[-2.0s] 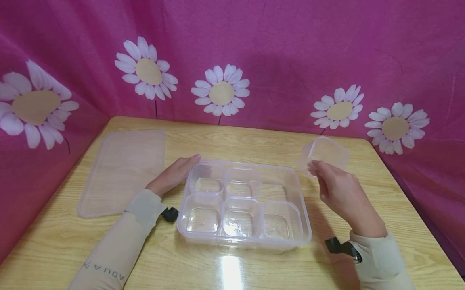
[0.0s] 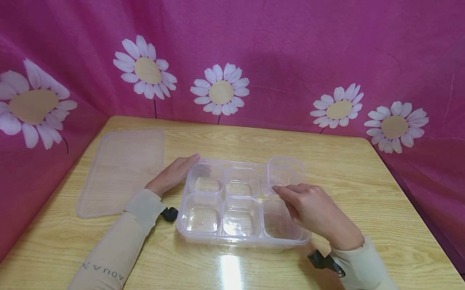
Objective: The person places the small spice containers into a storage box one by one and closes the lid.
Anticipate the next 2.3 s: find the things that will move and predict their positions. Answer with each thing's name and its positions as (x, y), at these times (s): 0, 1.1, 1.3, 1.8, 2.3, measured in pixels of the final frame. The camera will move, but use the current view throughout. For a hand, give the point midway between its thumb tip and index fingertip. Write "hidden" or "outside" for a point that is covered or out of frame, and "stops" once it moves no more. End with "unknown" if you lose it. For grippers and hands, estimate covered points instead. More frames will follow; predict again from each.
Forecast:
right hand: (280, 192) (275, 195) (274, 195) stops

